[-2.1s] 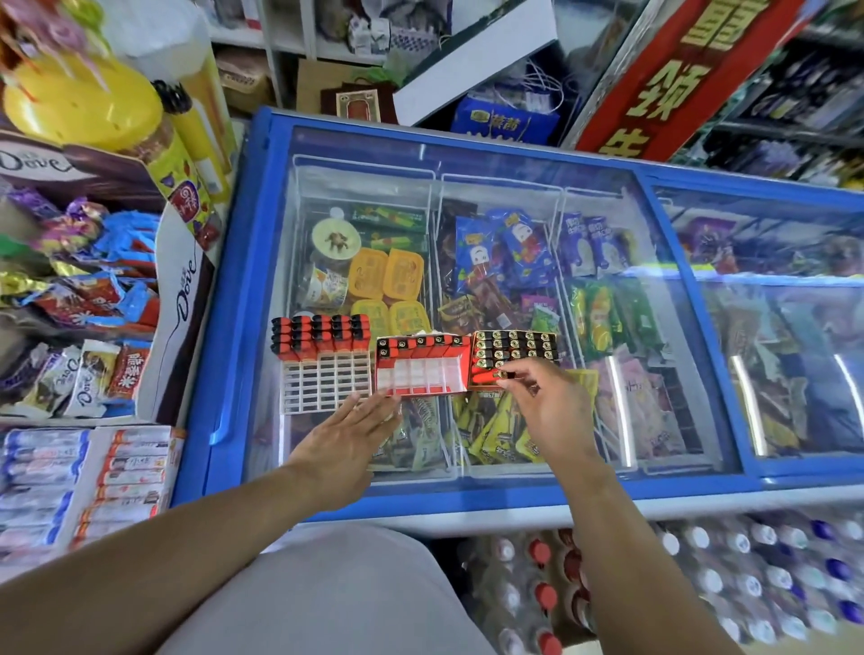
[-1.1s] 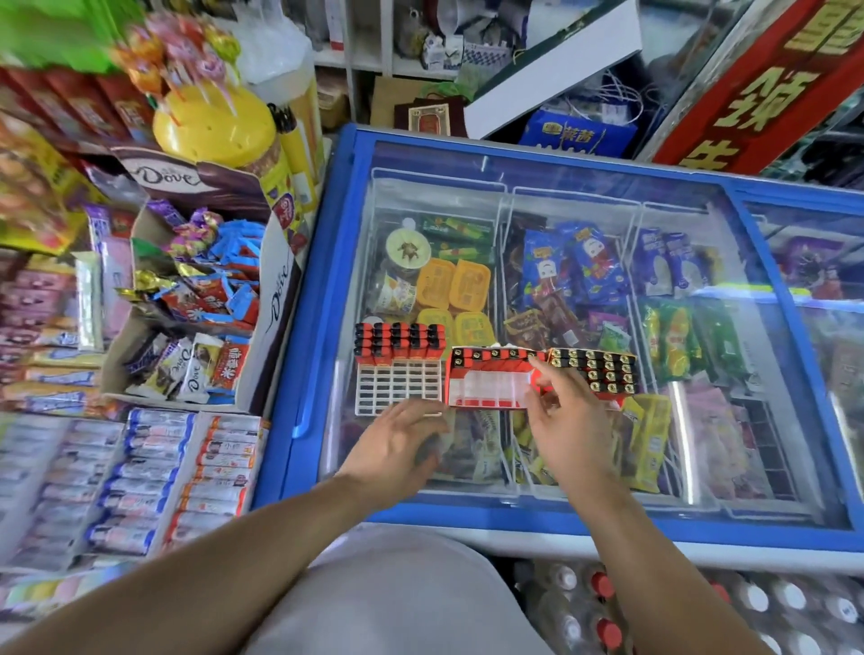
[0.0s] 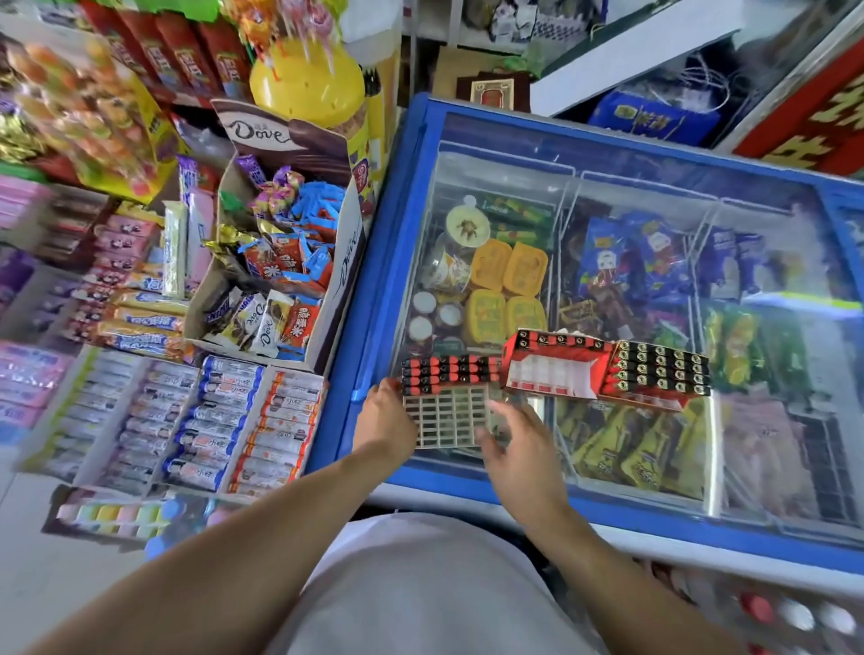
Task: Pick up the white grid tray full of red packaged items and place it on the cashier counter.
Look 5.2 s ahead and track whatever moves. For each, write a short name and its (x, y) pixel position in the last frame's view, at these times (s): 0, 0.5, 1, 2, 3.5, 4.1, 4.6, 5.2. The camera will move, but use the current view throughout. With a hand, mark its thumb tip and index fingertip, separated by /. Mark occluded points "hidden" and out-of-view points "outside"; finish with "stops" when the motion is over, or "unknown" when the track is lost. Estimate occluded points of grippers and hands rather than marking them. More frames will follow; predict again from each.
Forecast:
white grid tray of red lighters: (450, 398) (448, 398) (377, 433) outside outside outside outside outside
left hand: (388, 420)/(398, 398) (427, 437)/(410, 411) (357, 488)/(333, 455) outside outside outside outside outside
right hand: (482, 430)/(492, 397) (476, 435)/(489, 417) (409, 466)/(422, 427) outside outside outside outside outside

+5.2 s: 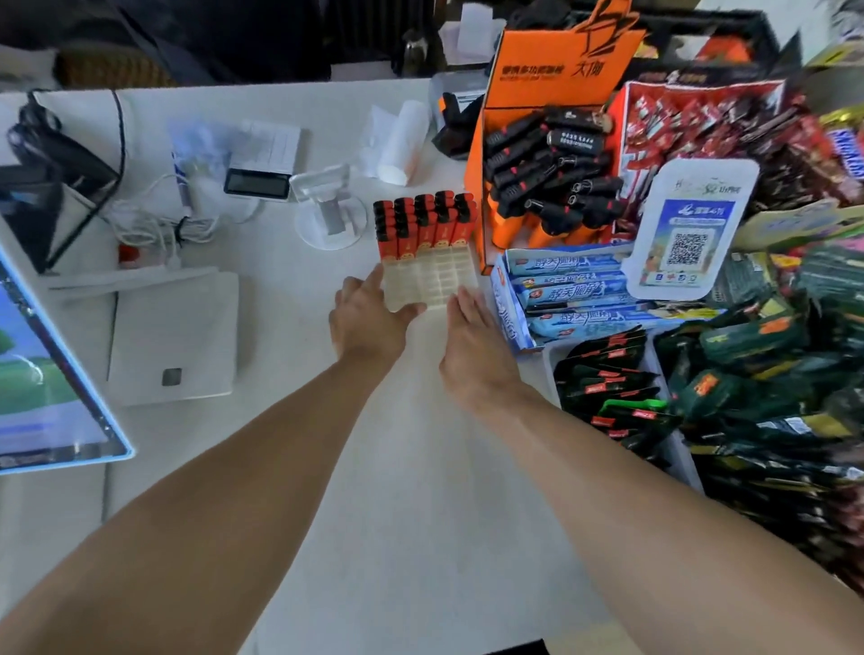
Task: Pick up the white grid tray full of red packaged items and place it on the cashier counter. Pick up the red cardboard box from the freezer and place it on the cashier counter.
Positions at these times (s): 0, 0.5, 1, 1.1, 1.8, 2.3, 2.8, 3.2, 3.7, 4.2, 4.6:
white grid tray of red lighters: (427, 249) (429, 224) stops
left hand: (421, 300)/(381, 264) (422, 273)/(378, 235) (427, 314)/(391, 270) (435, 325)/(395, 278) outside outside outside outside outside outside outside
right hand: (462, 342)/(461, 285) (456, 318)/(462, 264) (455, 314)/(467, 267) (464, 315)/(475, 270) outside outside outside outside outside outside outside

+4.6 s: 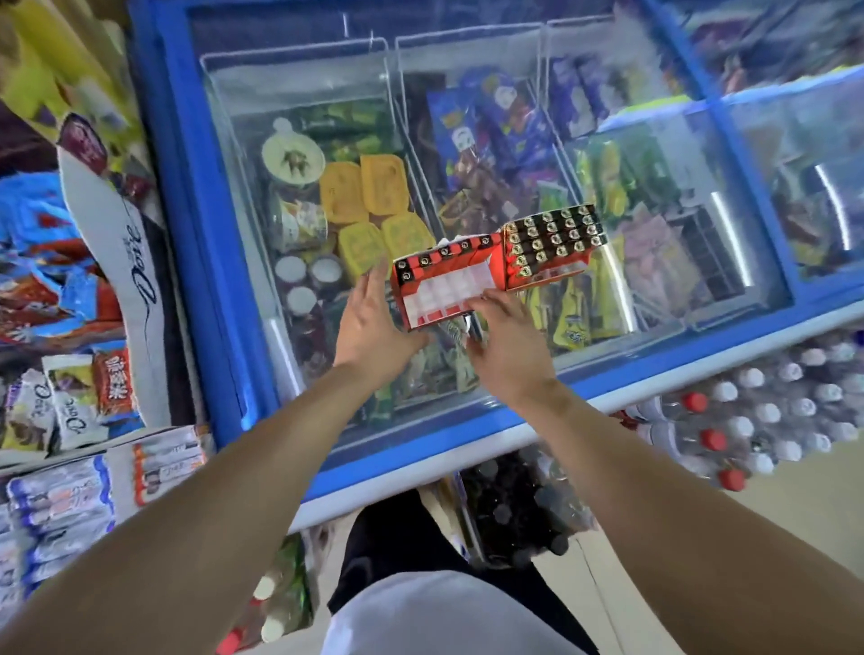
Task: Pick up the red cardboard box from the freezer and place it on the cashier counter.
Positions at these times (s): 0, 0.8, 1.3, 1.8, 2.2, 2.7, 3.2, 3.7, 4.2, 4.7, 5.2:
red cardboard box with a few black-topped lighters: (450, 281) (432, 402) outside outside outside outside hidden hidden hidden hidden hidden
left hand: (432, 332)/(381, 252) (414, 448)/(379, 398) outside outside outside outside unknown
right hand: (470, 340)/(471, 301) (456, 437)/(470, 384) outside/(410, 596) outside outside outside outside unknown

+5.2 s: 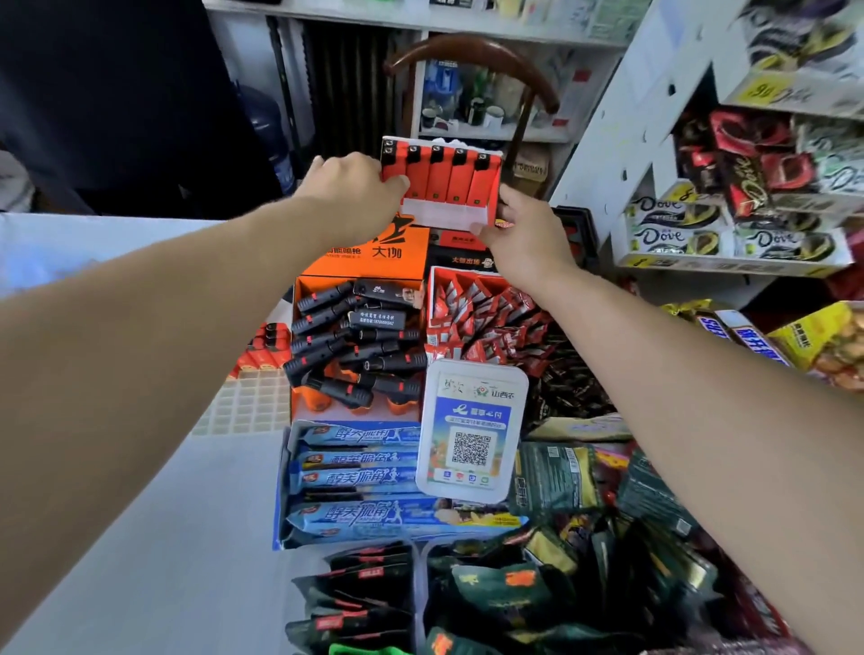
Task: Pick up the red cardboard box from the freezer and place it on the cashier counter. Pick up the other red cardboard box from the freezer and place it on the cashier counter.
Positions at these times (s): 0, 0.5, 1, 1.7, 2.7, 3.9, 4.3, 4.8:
red cardboard box with a few black-topped lighters: (440, 189) (433, 177) (425, 180) stops
left hand: (398, 174)/(382, 206) (522, 239)/(494, 185) outside outside outside outside outside outside
right hand: (472, 226)/(472, 187) (560, 293)/(579, 256) outside outside outside outside outside outside

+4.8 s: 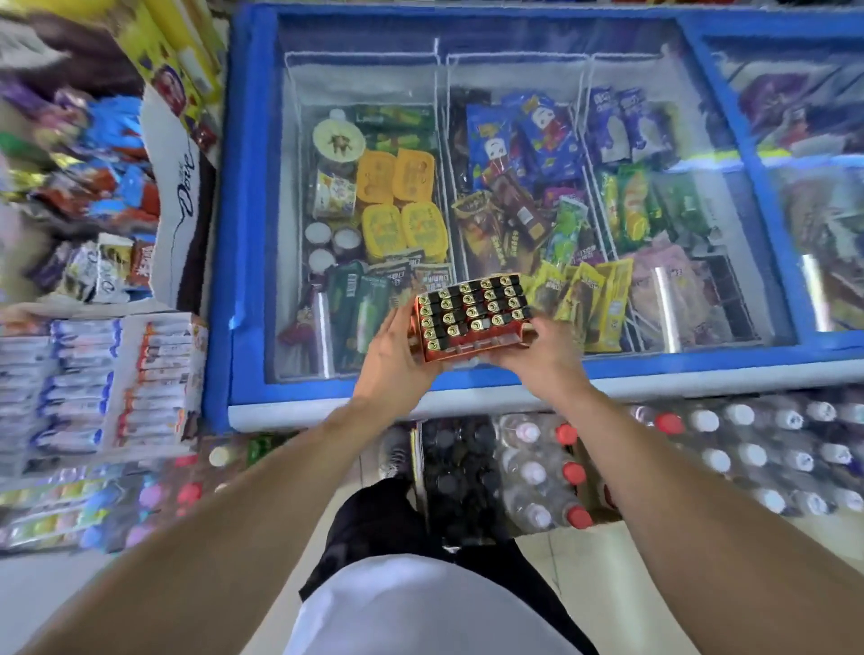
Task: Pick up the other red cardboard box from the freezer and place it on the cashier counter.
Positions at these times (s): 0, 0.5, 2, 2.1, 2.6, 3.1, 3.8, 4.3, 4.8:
red cardboard box full of gold-topped lighters: (473, 317) (328, 471) outside outside outside outside outside outside outside
left hand: (458, 362)/(422, 298) (325, 531)/(237, 478) outside outside outside outside outside outside outside
right hand: (478, 356)/(500, 329) (367, 508)/(365, 437) outside outside outside outside outside outside outside

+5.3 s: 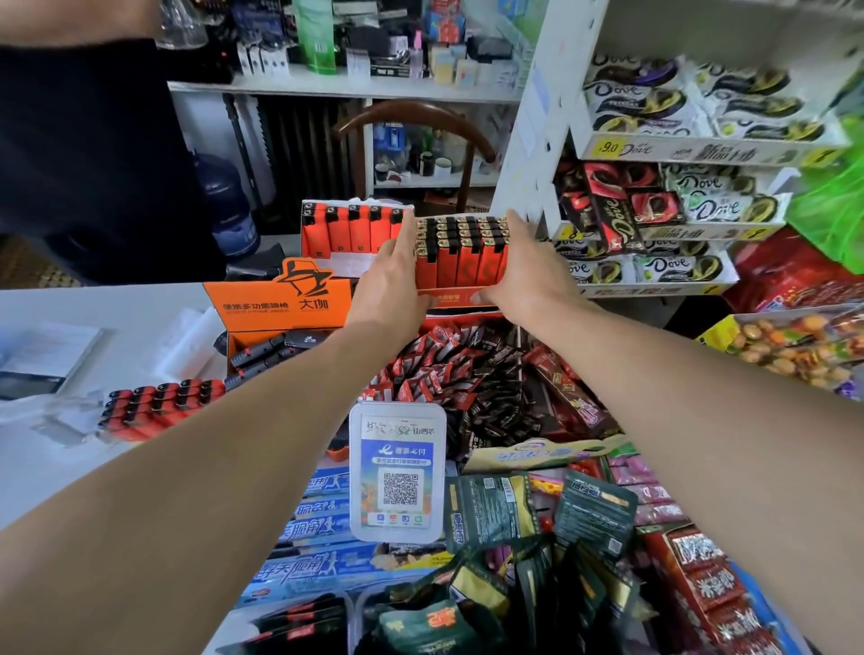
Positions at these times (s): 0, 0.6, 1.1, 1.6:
left hand: (428, 295)/(404, 205) (414, 307)/(402, 238) (422, 331)/(408, 264) (440, 333)/(413, 270)
right hand: (477, 296)/(512, 215) (472, 283)/(505, 214) (498, 306)/(534, 233) (507, 321)/(511, 278)

